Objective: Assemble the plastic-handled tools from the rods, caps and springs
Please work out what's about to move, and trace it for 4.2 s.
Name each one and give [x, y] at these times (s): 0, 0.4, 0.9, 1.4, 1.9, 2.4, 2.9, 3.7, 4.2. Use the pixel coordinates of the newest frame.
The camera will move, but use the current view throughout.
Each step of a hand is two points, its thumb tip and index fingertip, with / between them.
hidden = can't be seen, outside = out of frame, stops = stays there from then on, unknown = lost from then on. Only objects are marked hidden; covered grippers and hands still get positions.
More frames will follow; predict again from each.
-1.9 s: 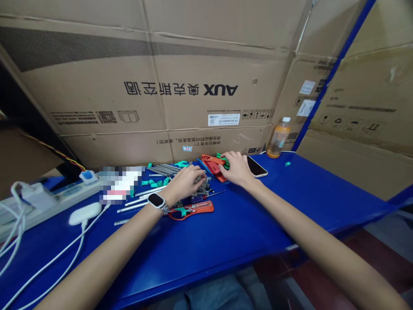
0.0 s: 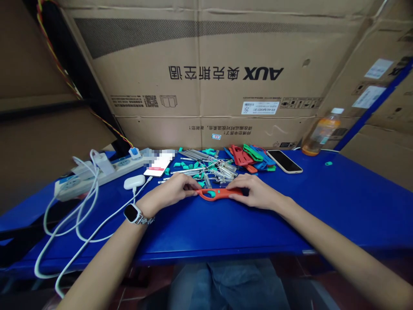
orange handle cover shell: [219, 194] [219, 192] [219, 193] [220, 193] [219, 190] [225, 177] [205, 189] [175, 168] [178, 169]
orange lighter body with metal rod: [216, 197] [215, 196] [215, 196] [216, 197] [216, 192] [220, 177] [203, 185] [180, 168] [184, 168]
left hand: [200, 193]/[203, 192] [200, 195]/[200, 195] [200, 194]/[200, 193] [200, 194]/[201, 195] [202, 186]/[202, 187] [199, 168]/[194, 166] [201, 157]/[205, 161] [186, 167]/[183, 174] [188, 168]/[189, 169]
right hand: [230, 196]/[225, 192] [230, 196]/[223, 191] [229, 196]/[223, 190] [229, 198]/[225, 190] [225, 198]/[221, 194] [230, 184]/[230, 188] [208, 187]/[213, 198] [192, 180]/[192, 180] [197, 174]/[200, 173]

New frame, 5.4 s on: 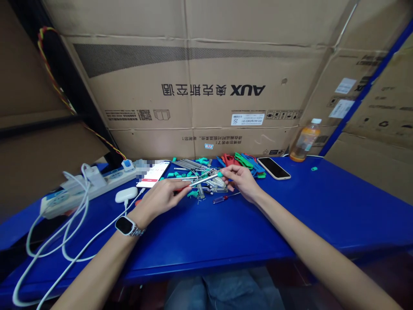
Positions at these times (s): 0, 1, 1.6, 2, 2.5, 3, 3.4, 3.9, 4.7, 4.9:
orange handle cover shell: hidden [155, 207] [190, 194] [190, 185] [205, 186] [207, 187] [210, 209] [208, 211] [201, 215] [201, 215]
orange lighter body with metal rod: [188, 187] [198, 194] [192, 193] [193, 184] [202, 180] [201, 186] [206, 210] [205, 212] [194, 217] [194, 217]
small green collar cap: [220, 175] [204, 192] [195, 190] [198, 180] [191, 159] [186, 179] hidden hidden [170, 224] [170, 224]
small clear-handled screwdriver: [225, 198] hidden hidden hidden hidden hidden hidden [219, 197] [212, 175] [211, 177]
left hand: [192, 191]/[197, 189] [200, 191]/[202, 193] [196, 195]/[199, 168] [203, 186]/[206, 170] [191, 143]/[199, 157] [179, 175]/[178, 196] [210, 216]/[210, 208] [207, 219]/[205, 210] [193, 193]/[190, 199] [196, 197]/[192, 202]
right hand: [221, 172]/[222, 174] [209, 181]/[212, 184] [195, 188]/[202, 189] [204, 179]/[203, 178] [205, 179]/[200, 189] [217, 185]/[222, 203] [211, 212]/[208, 207] [222, 200]/[220, 198] [205, 175]/[208, 178] [204, 178]/[207, 181]

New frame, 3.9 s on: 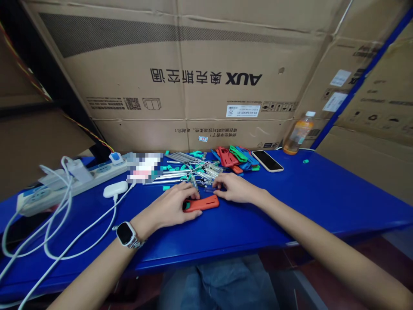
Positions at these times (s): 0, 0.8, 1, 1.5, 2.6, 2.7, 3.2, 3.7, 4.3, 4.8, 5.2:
orange handle cover shell: [203, 204] [195, 208] [195, 208] [195, 208] [195, 208] [195, 208] [203, 200] [202, 198] [200, 197] [194, 199] [194, 199]
orange lighter body with metal rod: [199, 205] [188, 210] [188, 210] [188, 210] [188, 210] [188, 210] [201, 202] [201, 200] [199, 198] [189, 201] [189, 201]
small clear-handled screwdriver: [213, 189] [206, 168] [205, 170] [217, 160] [217, 164] [218, 163] [219, 166] [216, 168] [211, 170] stops
left hand: [201, 211]/[200, 203] [186, 187]/[183, 193] [190, 190]/[186, 196] [202, 189]/[201, 184] [203, 181]/[202, 183] [203, 181]/[203, 184] [212, 208]/[209, 201] [210, 204]/[209, 197] [208, 197]/[208, 188] [216, 164]/[216, 164] [217, 162]/[210, 160]
right hand: [216, 193]/[215, 190] [198, 168]/[202, 171] [198, 171]/[201, 174] [210, 159]/[214, 162] [207, 164]/[212, 165] [207, 164]/[213, 167] [209, 167]/[215, 173] [207, 169]/[212, 174] [202, 174]/[207, 178] [201, 176]/[204, 177] [201, 177]/[208, 175]

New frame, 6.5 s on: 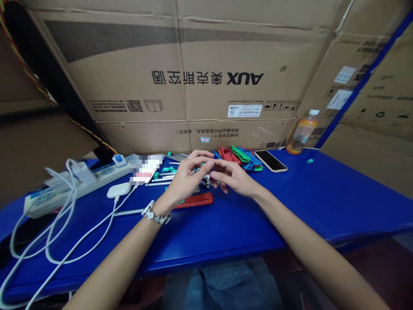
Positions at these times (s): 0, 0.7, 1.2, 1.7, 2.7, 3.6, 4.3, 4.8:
orange handle cover shell: [195, 201] [195, 201] [195, 201] [201, 197] [201, 197] [196, 200] [209, 188] [222, 147]
orange lighter body with metal rod: [190, 202] [190, 202] [190, 202] [199, 199] [199, 199] [191, 201] [206, 189] [217, 147]
small clear-handled screwdriver: [212, 170] [215, 170] [212, 169] [209, 175] [211, 171] [227, 194] [224, 201] [224, 201]
left hand: [215, 163]/[219, 166] [217, 164]/[218, 160] [205, 163]/[207, 153] [211, 200]/[210, 196] [210, 200]/[208, 196] [196, 207]/[194, 195] [201, 191]/[206, 182] [188, 154]/[189, 155]
right hand: [209, 176]/[207, 173] [207, 178]/[214, 176] [209, 176]/[215, 174] [210, 165]/[200, 168] [203, 165]/[216, 165] [210, 180]/[215, 185] [207, 196]/[203, 180] [226, 152]/[225, 151]

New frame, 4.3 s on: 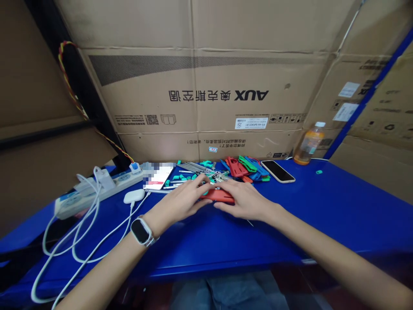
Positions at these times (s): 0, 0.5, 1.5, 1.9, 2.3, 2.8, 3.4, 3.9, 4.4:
orange handle cover shell: [218, 196] [229, 157] [216, 157] [208, 161] [204, 162] [202, 163] [209, 163] stops
orange lighter body with metal rod: [216, 197] [225, 157] [212, 157] [206, 161] [200, 163] [199, 164] [205, 164] stops
small green collar cap: hidden [212, 156] [202, 159] [197, 161] [192, 163] hidden hidden hidden hidden
left hand: [210, 200]/[215, 190] [198, 163]/[198, 164] [209, 166]/[207, 167] [196, 161]/[195, 164] [178, 164]/[175, 163] [190, 169]/[190, 167] [186, 176]/[191, 174] [192, 180]/[194, 181] [209, 183]/[212, 184]
right hand: [216, 204]/[213, 189] [234, 162]/[232, 161] [221, 159]/[222, 156] [213, 163]/[217, 161] [209, 164]/[211, 162] [209, 164]/[210, 165] [212, 176]/[214, 179] [220, 176]/[219, 179] [237, 181]/[235, 184]

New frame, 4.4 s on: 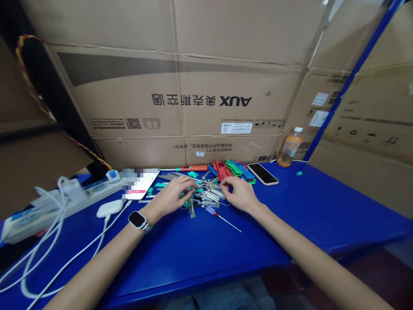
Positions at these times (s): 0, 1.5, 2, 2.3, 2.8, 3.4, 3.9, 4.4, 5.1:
red handle shell half: hidden [198, 220] [179, 257] [179, 257] [184, 226] [195, 227] [190, 226] stops
red handle shell half: hidden [188, 219] [188, 218] [179, 202] [170, 198] [201, 180] [212, 179] [212, 179] hidden
left hand: [195, 190]/[198, 191] [193, 226]/[190, 217] [188, 209]/[193, 208] [175, 196]/[178, 199] [168, 194]/[169, 200] [182, 219]/[180, 224] [174, 183]/[182, 184] [180, 177]/[184, 175] [193, 187]/[194, 185]
right hand: [224, 187]/[223, 189] [198, 230]/[202, 219] [200, 205]/[199, 211] [206, 221]/[202, 209] [201, 226]/[198, 225] [207, 184]/[200, 178] [187, 205]/[199, 201] [202, 190]/[204, 191] [207, 186]/[203, 178]

